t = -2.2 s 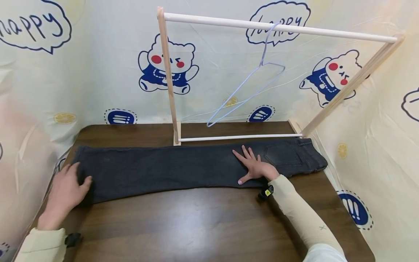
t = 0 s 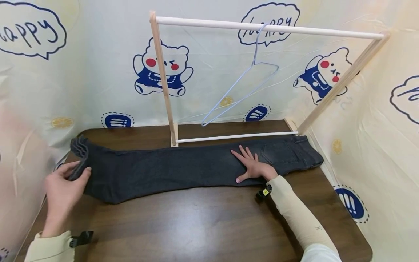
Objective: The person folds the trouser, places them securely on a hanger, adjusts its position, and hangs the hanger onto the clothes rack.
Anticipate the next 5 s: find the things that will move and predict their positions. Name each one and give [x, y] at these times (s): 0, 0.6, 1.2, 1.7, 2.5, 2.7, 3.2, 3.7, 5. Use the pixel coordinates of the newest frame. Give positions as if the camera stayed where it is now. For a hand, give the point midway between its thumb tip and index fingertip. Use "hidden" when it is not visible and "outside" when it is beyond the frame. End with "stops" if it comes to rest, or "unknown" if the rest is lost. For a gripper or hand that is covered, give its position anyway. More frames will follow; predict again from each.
dark grey trousers: [195, 167] [202, 166] [207, 165] [212, 164] [233, 155] [233, 155] [208, 165] [209, 163] [220, 159]
left hand: [78, 166] [133, 161] [166, 155] [183, 148] [206, 164] [207, 174] [184, 174] [158, 171] [170, 175]

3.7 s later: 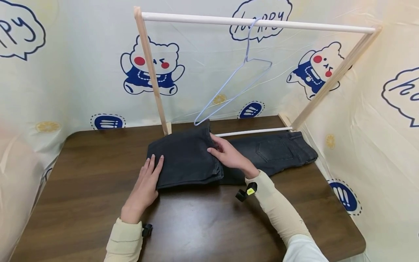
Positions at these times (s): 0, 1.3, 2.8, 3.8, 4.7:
dark grey trousers: [204, 162] [215, 158] [231, 153] [242, 154] [246, 154]
left hand: [152, 173] [165, 177] [181, 172] [197, 176] [202, 177]
right hand: [198, 142] [229, 134] [260, 129] [275, 131] [279, 132]

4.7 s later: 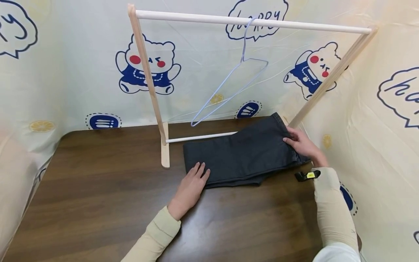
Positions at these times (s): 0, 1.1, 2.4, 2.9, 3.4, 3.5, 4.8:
dark grey trousers: [242, 154] [245, 160] [211, 169] [177, 175] [160, 178] [160, 178] [163, 177]
left hand: [199, 177] [204, 181] [149, 163] [105, 169] [83, 173] [84, 175] [116, 186]
right hand: [276, 132] [277, 149] [247, 160] [218, 163] [205, 167] [205, 167] [200, 148]

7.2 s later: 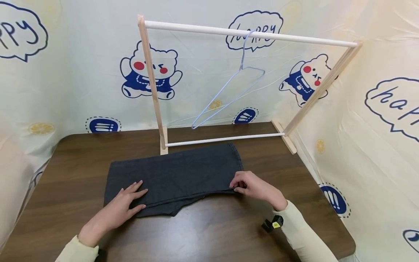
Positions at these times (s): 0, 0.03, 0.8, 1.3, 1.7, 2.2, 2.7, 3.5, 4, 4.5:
light blue wire hanger: [234, 89] [234, 89] [234, 89] [234, 89] [234, 89] [234, 89] [234, 89] [239, 79] [243, 90] [212, 143]
left hand: [140, 200] [140, 200] [137, 203] [140, 213] [140, 208] [133, 188] [129, 185] stops
right hand: [226, 190] [226, 191] [226, 195] [226, 195] [225, 195] [212, 170] [233, 82] [240, 66] [250, 72] [211, 130]

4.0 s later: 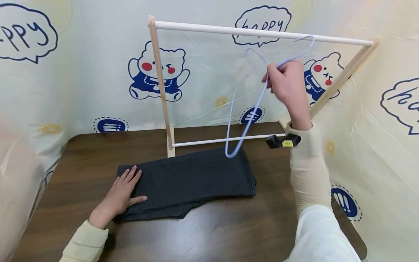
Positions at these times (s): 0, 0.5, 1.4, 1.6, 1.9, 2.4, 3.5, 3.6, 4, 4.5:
dark grey trousers: [187, 183] [187, 183] [195, 184] [197, 184] [200, 184] hidden [202, 184] stops
light blue wire hanger: [252, 91] [220, 144] [201, 180] [198, 181] [195, 183] [190, 185] [189, 188] stops
left hand: [137, 186] [138, 186] [152, 188] [155, 188] [162, 187] unknown
right hand: [261, 73] [220, 132] [200, 169] [200, 171] [198, 173] [194, 176] [193, 181] stops

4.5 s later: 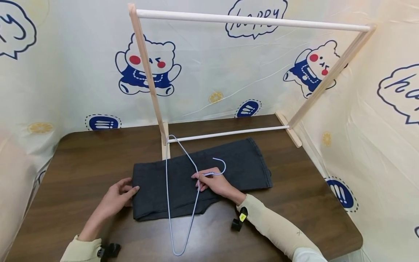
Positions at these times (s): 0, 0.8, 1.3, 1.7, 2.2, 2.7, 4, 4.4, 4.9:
dark grey trousers: [198, 180] [212, 172] [214, 169] [215, 170] [214, 171] [214, 171] [214, 171] [214, 171] [215, 175]
left hand: [128, 183] [162, 167] [177, 167] [185, 171] [178, 178] [183, 180] [184, 187] [179, 187] [167, 176]

